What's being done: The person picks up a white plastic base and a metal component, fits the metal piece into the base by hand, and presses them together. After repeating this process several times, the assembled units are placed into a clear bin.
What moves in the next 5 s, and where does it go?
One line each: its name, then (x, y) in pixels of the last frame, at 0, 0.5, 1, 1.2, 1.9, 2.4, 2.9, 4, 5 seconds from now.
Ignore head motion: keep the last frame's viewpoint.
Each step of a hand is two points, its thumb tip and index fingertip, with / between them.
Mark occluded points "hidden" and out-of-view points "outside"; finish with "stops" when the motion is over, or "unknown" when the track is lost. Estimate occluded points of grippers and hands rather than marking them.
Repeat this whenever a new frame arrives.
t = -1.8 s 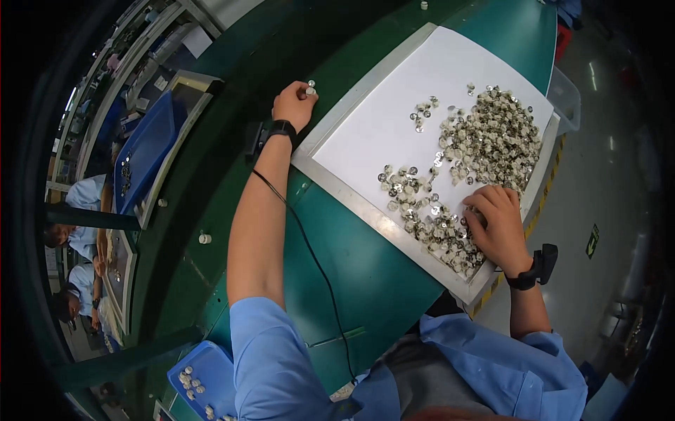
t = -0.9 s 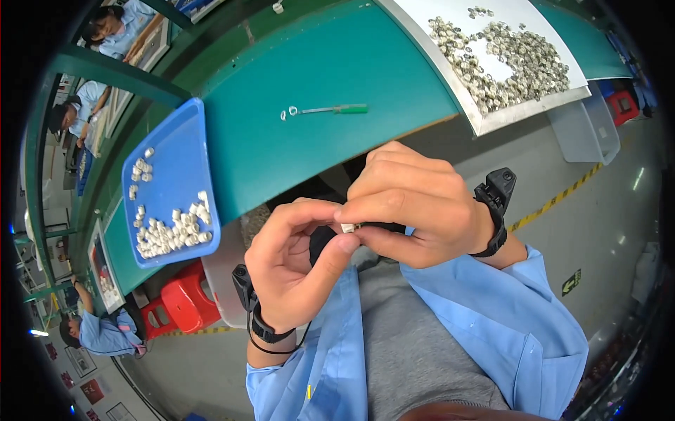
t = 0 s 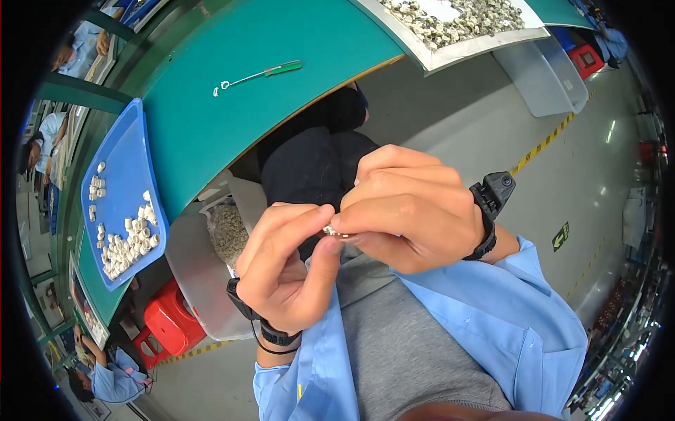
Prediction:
small metal component: (333, 230) (297, 193) (271, 190) (275, 186) (238, 162) (268, 156) (282, 157) (281, 149) (289, 157)
white plastic base: hidden hidden hidden hidden (205, 186) (255, 161) (269, 162) (280, 157) (290, 163)
left hand: (335, 237)/(316, 203) (285, 205)/(264, 187) (150, 197)/(144, 211) (153, 198)/(147, 212) (194, 192)/(205, 170) (242, 162)/(246, 150) (264, 167)/(261, 154) (278, 160)/(283, 149) (283, 159)/(310, 153)
right hand: (337, 230)/(339, 215) (309, 194)/(297, 182) (276, 188)/(269, 183) (281, 185)/(274, 180) (249, 162)/(237, 151) (277, 156)/(268, 147) (289, 153)/(283, 146) (285, 159)/(273, 135) (294, 162)/(282, 146)

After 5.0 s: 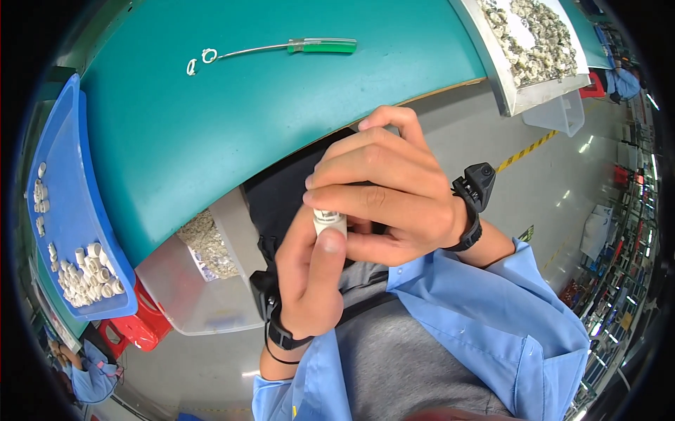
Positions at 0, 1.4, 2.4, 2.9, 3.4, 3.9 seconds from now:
small metal component: (327, 214) (325, 216) (334, 151) (324, 144) (317, 148) (325, 173)
white plastic base: (330, 225) (336, 232) (336, 167) (322, 161) (322, 162) (332, 191)
left hand: (327, 230)/(353, 200) (292, 247)/(362, 199) (314, 174)/(347, 174) (295, 169)/(331, 170) (296, 171)/(320, 155) (324, 192)/(337, 178)
right hand: (332, 218)/(320, 198) (344, 220)/(331, 197) (339, 189)/(331, 146) (317, 186)/(311, 145) (312, 192)/(301, 148) (328, 202)/(321, 156)

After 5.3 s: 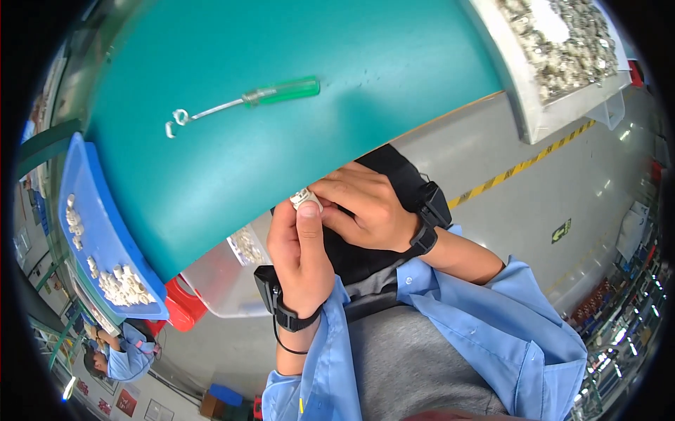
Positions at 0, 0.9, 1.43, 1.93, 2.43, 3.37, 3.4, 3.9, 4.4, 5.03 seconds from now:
white plastic base: (308, 203) outside hidden hidden hidden hidden hidden hidden hidden hidden
small metal component: hidden hidden hidden hidden (353, 70) (284, 267) (278, 261) (276, 283) (285, 280) (276, 205)
white plastic base: hidden hidden hidden (123, 265) (114, 267) (174, 232) (174, 232) (174, 232) (174, 232) (211, 211)
left hand: (300, 208)/(318, 198) outside (58, 190)/(54, 171) (125, 268)/(122, 260) (119, 270)/(107, 259) (280, 265)/(250, 240) (282, 265)/(253, 243) (280, 279)/(253, 288) (296, 280)/(273, 294) (219, 214)/(195, 201)
right hand: (314, 213)/(306, 188) (528, 37)/(527, 26) (513, 26)/(508, 9) outside (389, 109)/(346, 55) (302, 251)/(278, 261) (304, 252)/(281, 262) (294, 283)/(279, 281) (298, 283)/(280, 275) (292, 204)/(272, 191)

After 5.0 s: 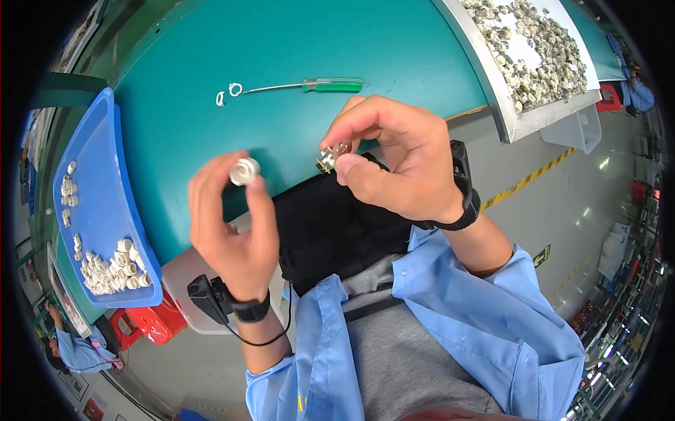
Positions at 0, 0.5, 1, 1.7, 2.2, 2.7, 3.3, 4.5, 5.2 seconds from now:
small metal component: (330, 157) (332, 217) (350, 253) (360, 230) (357, 217) (369, 247) (376, 252) (310, 180) (312, 177)
white plastic base: (245, 171) (312, 224) (334, 256) (348, 242) (358, 228) (363, 255) (380, 263) (316, 193) (317, 192)
left hand: (252, 175)/(232, 156) (322, 238)/(304, 195) (355, 264)/(327, 229) (360, 248)/(329, 218) (357, 239)/(332, 204) (370, 262)/(384, 231) (362, 263)/(398, 254) (304, 194)/(333, 196) (302, 196)/(336, 203)
right hand: (344, 160)/(331, 143) (346, 215)/(333, 195) (373, 244)/(353, 227) (374, 253)/(361, 211) (359, 224)/(354, 202) (371, 244)/(370, 237) (363, 264)/(362, 245) (313, 212)/(306, 172) (312, 214)/(312, 174)

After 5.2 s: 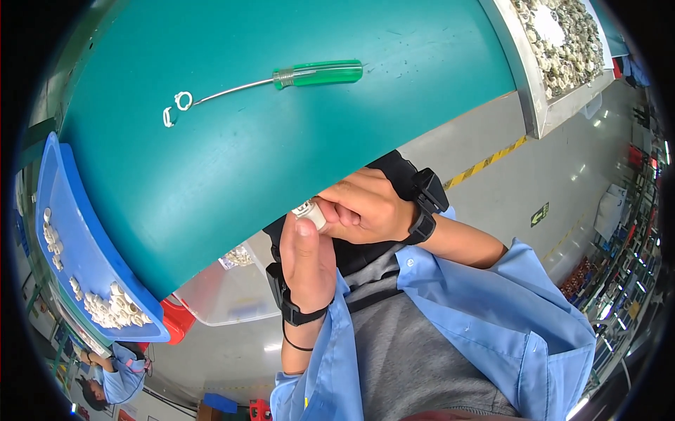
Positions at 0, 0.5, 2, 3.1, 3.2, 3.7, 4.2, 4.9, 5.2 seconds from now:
small metal component: hidden hidden hidden (577, 162) (492, 233) (351, 279) (358, 274) (355, 253) (357, 257)
white plastic base: hidden hidden hidden (79, 303) (150, 333) (296, 308) (310, 315) (309, 274) (314, 285)
left hand: (294, 223)/(334, 216) (294, 216)/(331, 212) (31, 267)/(29, 251) (76, 307)/(72, 283) (142, 349)/(144, 305) (347, 285)/(326, 275) (351, 276)/(340, 278) (351, 253)/(332, 233) (352, 255)/(334, 238)
right hand: (308, 228)/(302, 187) (312, 225)/(301, 188) (529, 12)/(527, 9) (606, 172)/(546, 107) (550, 229)/(460, 172) (374, 274)/(359, 281) (377, 256)/(359, 271) (365, 252)/(362, 251) (369, 266)/(361, 260)

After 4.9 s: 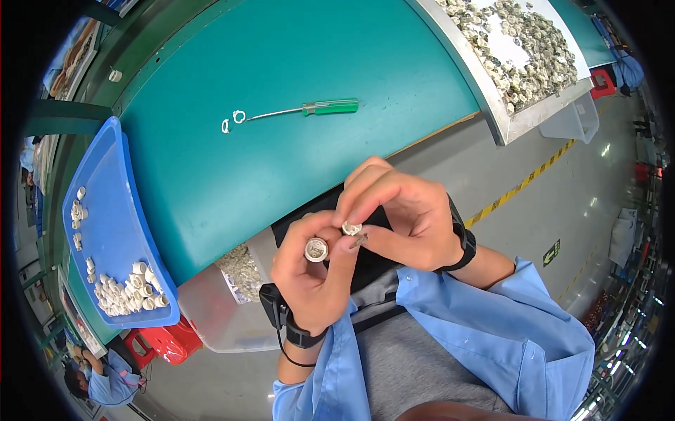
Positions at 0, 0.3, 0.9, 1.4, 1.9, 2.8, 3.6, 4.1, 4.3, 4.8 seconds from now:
small metal component: (353, 230) (354, 233) (366, 221) (358, 234) (364, 246) (390, 266) (394, 262) (389, 265) (393, 264) (374, 243)
white plastic base: (316, 249) (320, 261) (336, 249) (342, 240) (353, 249) (370, 269) (372, 268) (368, 270) (373, 269) (366, 256)
left hand: (351, 236)/(336, 216) (352, 238)/(338, 221) (352, 250)/(344, 218) (312, 229)/(344, 228) (322, 228)/(353, 234) (369, 274)/(387, 247) (377, 275)/(385, 237) (370, 285)/(382, 241) (379, 281)/(384, 241) (383, 263)/(367, 225)
right hand: (361, 229)/(356, 220) (363, 238)/(355, 223) (374, 234)/(365, 217) (365, 237)/(359, 222) (376, 253)/(368, 237) (399, 281)/(396, 257) (396, 282)/(405, 256) (384, 280)/(401, 271) (389, 277)/(405, 267) (373, 258)/(380, 228)

